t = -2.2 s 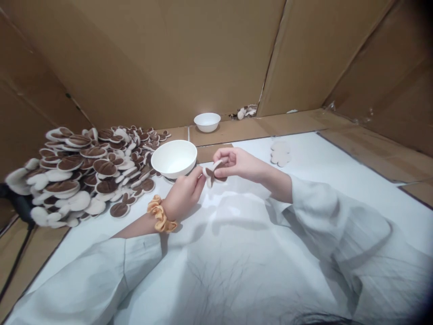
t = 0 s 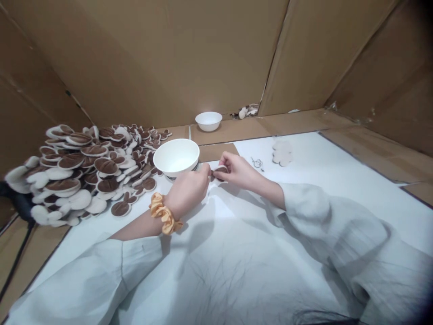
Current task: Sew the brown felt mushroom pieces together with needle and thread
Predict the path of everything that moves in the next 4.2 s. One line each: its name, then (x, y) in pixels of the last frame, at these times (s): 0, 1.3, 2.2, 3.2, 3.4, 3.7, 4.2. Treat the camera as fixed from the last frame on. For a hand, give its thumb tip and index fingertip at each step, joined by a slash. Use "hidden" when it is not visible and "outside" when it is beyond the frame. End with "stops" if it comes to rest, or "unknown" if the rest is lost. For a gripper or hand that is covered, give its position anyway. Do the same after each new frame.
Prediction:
brown and white felt piece: (219, 172) (234, 146) (217, 165) (214, 178) (216, 179) (216, 177) (218, 179)
white paper bowl with dark stripes: (177, 162) (177, 162) (189, 145) stops
left hand: (205, 177)/(206, 176) (212, 200)/(224, 190) (191, 160)/(191, 148) (211, 177)/(210, 179) (213, 178)/(214, 178) (212, 178)/(213, 177) (216, 181)/(218, 183)
right hand: (215, 174)/(223, 169) (228, 146)/(235, 140) (214, 168)/(214, 162) (213, 164)/(220, 178) (215, 165)/(226, 179) (216, 162)/(227, 176) (213, 171)/(222, 182)

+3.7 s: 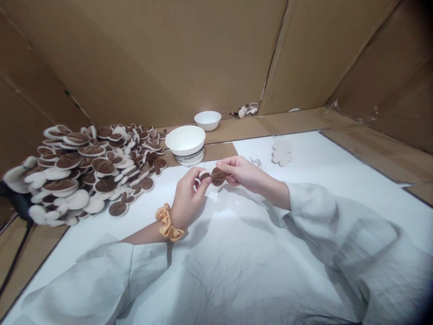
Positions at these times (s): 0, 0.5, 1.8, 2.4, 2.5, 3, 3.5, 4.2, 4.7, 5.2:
brown and white felt piece: (214, 177) (216, 180) (210, 178) (209, 177) (209, 177) (210, 181) (209, 182) (213, 179) (205, 173) (208, 177)
left hand: (210, 178)/(211, 177) (213, 182)/(216, 183) (208, 174)/(209, 178) (202, 168)/(204, 175) (201, 167)/(203, 176) (210, 172)/(210, 185) (210, 171)/(210, 184) (215, 181)/(215, 179) (207, 175)/(205, 171) (208, 181)/(205, 171)
right hand: (214, 162)/(225, 176) (210, 172)/(219, 183) (212, 176)/(204, 168) (212, 165)/(215, 170) (212, 166)/(215, 170) (211, 177)/(211, 176) (211, 180)/(214, 182) (217, 182)/(219, 185) (210, 186)/(215, 184) (211, 181)/(211, 174)

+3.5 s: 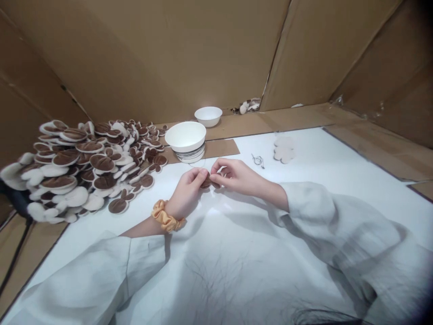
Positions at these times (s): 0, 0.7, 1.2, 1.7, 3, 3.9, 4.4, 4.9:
brown and white felt piece: (209, 180) (214, 177) (206, 170) (208, 174) (210, 172) (211, 170) (213, 170) (213, 172)
left hand: (210, 168)/(211, 181) (216, 178)/(216, 176) (208, 172)/(205, 168) (208, 178)/(205, 168) (211, 177)/(201, 159) (207, 173)/(201, 175) (207, 174)/(209, 173) (207, 177)/(210, 176)
right hand: (212, 177)/(215, 179) (217, 179)/(220, 182) (211, 183)/(216, 182) (211, 178)/(211, 171) (212, 171)/(219, 170) (214, 166)/(221, 172) stops

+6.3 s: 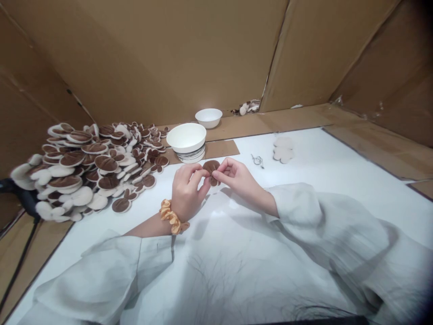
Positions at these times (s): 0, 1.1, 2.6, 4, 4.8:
brown and white felt piece: (212, 171) (210, 174) (209, 179) (210, 181) (209, 178)
left hand: (207, 178)/(208, 177) (212, 177)/(202, 165) stops
right hand: (211, 172)/(222, 173) (214, 177)/(218, 172) (217, 175)/(218, 180) (217, 177)/(216, 182) (219, 175)/(219, 179)

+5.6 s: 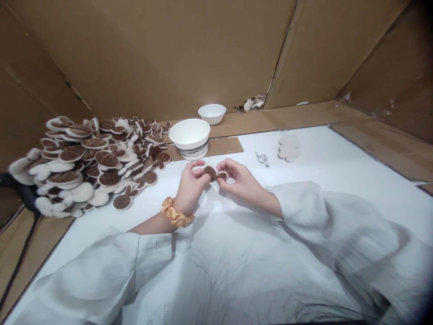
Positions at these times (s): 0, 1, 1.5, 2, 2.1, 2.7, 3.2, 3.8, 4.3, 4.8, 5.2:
left hand: (213, 177)/(203, 164) (210, 176)/(206, 163) (214, 175)/(214, 169) (214, 174)/(211, 172) (214, 174)/(211, 173) (215, 175)/(210, 175) (213, 173)/(205, 172) (219, 177)/(213, 169) (214, 174)/(213, 178) (217, 178)/(215, 183) (216, 178)/(215, 184)
right hand: (220, 181)/(219, 175) (218, 177)/(222, 170) (221, 173)/(222, 168) (219, 175)/(223, 173) (219, 176)/(225, 174) (218, 177)/(226, 174) (217, 175)/(223, 174) (218, 177)/(226, 166) (216, 177)/(218, 167) (216, 181)/(219, 178) (216, 171)/(221, 180)

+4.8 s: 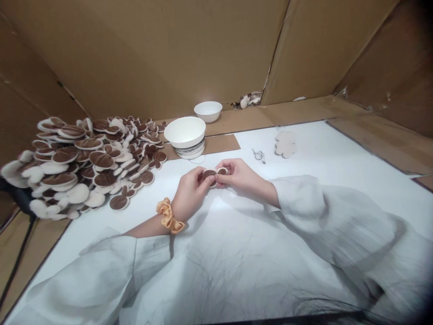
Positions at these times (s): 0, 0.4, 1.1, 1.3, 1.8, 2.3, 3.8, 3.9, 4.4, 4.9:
left hand: (213, 176)/(211, 181) (212, 176)/(212, 182) (213, 176)/(213, 181) (209, 171)/(210, 176) (213, 176)/(205, 157) (212, 175)/(210, 164) (210, 171)/(202, 172) (210, 170)/(202, 172) (208, 171)/(201, 173) (208, 175)/(203, 175)
right hand: (212, 179)/(215, 176) (212, 169)/(217, 178) (214, 166)/(219, 178) (216, 176)/(216, 162) (220, 170)/(219, 160) (217, 174)/(217, 165) (212, 175)/(217, 163) (212, 174)/(220, 161) (212, 172)/(216, 175) (214, 175)/(216, 179)

